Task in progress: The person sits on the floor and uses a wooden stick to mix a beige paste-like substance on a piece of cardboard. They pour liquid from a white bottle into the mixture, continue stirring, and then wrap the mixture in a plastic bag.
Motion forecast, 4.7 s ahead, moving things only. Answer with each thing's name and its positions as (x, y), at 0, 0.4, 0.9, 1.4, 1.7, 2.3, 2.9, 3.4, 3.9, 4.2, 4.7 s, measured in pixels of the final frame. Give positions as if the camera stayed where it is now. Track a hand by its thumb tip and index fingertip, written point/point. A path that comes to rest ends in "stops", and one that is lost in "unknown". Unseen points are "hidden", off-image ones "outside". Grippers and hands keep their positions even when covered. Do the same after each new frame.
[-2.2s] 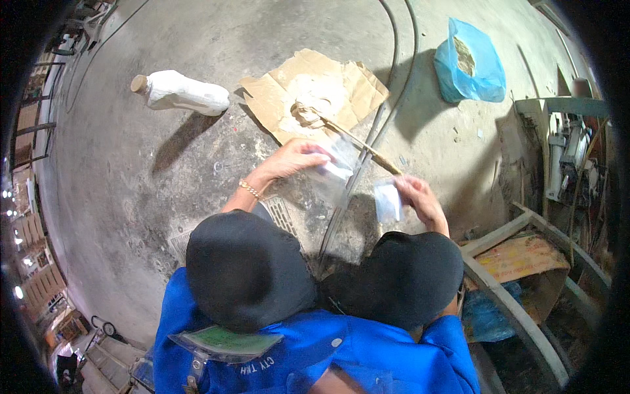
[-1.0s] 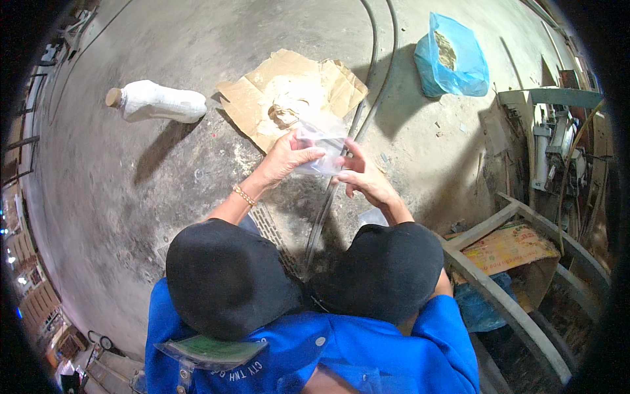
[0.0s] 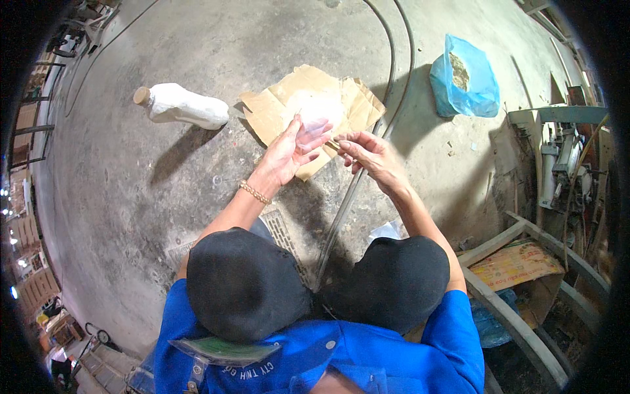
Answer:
clear plastic bag: (317, 123) (326, 132) (324, 128) (333, 115) (333, 105) (312, 113) (324, 113) (326, 113) (329, 112) (325, 114) (329, 88)
left hand: (298, 116)/(322, 121) (307, 121)/(328, 123) (308, 121)/(326, 118) (315, 120)/(330, 133) (337, 118)/(334, 86) (313, 118)/(313, 101) (319, 121)/(317, 114) (327, 131)/(327, 107) (320, 129)/(324, 100) (322, 131)/(325, 98) (310, 115)/(314, 97)
right hand: (344, 144)/(337, 142) (332, 134)/(325, 137) (330, 138)/(326, 141) (356, 117)/(361, 119) (351, 118)/(357, 114) (328, 111)/(334, 108) (334, 120)/(332, 111) (336, 119)/(338, 112) (335, 119)/(337, 114) (330, 123)/(335, 119) (332, 119)/(335, 111)

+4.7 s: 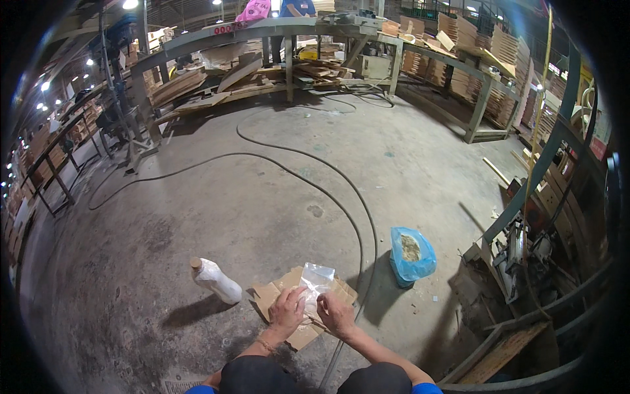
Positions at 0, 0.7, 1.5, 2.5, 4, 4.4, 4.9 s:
clear plastic bag: (315, 284) (311, 305) (313, 310) (321, 308) (306, 306) (309, 302) (308, 307)
left hand: (303, 301)/(306, 290) (307, 306)/(312, 305) (299, 301)/(313, 302) (318, 313)/(323, 295) (299, 307)/(298, 279) (298, 306)/(296, 282) (299, 312)/(301, 288)
right hand: (317, 303)/(319, 298) (324, 296)/(320, 306) (328, 303)/(328, 312) (334, 294)/(320, 298) (314, 312)/(310, 293) (306, 321)/(303, 310) (304, 325)/(304, 321)

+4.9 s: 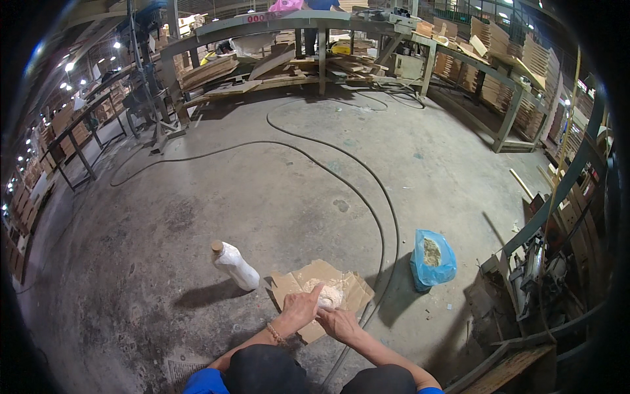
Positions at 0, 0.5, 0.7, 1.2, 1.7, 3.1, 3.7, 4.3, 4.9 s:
clear plastic bag: (326, 301) (328, 307) (332, 287) (344, 209) (339, 212) (383, 212) (396, 308) (389, 304) (374, 267)
left hand: (316, 305)/(322, 281) (327, 311)/(335, 288) (388, 309)/(403, 298) outside outside outside unknown
right hand: (320, 319)/(320, 315) (331, 323)/(331, 323) (339, 277)/(338, 271) (342, 218)/(344, 222) (329, 229)/(334, 232) (375, 226)/(378, 225) (386, 297)/(413, 233) (394, 286)/(404, 231) (388, 241)/(386, 185)

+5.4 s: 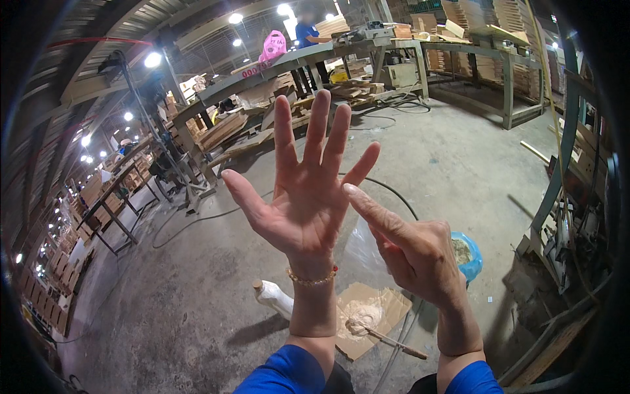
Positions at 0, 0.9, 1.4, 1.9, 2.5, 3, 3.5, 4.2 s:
clear plastic bag: (364, 251) (371, 238) (371, 237) (373, 239) hidden hidden hidden hidden
right hand: (382, 233)/(355, 189) (384, 226)/(363, 172) (384, 225)/(363, 171) (385, 228)/(365, 171) (391, 233)/(367, 175) (389, 234)/(365, 176) (398, 234)/(373, 175) (453, 237)/(428, 198)

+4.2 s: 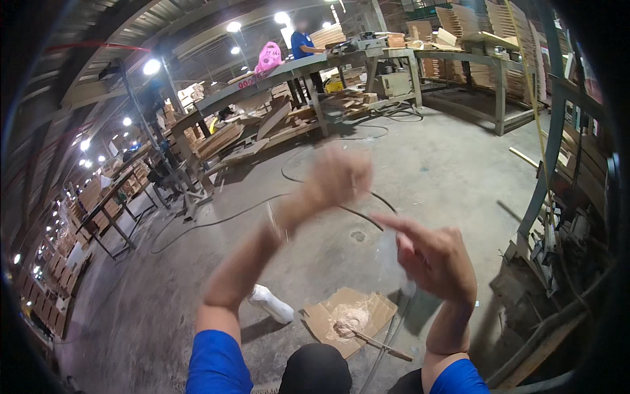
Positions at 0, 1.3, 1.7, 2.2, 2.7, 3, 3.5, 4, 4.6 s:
clear plastic bag: hidden (377, 391) (376, 330) (366, 339) (363, 355) (336, 373) (342, 382) (356, 366) (360, 357)
left hand: (359, 180)/(357, 179) (382, 376)/(395, 359) (375, 304)/(384, 282) (371, 365)/(368, 332) (349, 364)/(347, 354) (303, 372)/(317, 368) (319, 365)/(327, 362) (318, 345)/(337, 345) (317, 342)/(339, 340)
right hand: (408, 244)/(380, 209) outside (395, 351)/(368, 349) (380, 357)/(363, 359) (367, 358)/(357, 335) (360, 370)/(368, 357) (347, 371)/(346, 360) (351, 352)/(355, 350) (360, 342)/(362, 335)

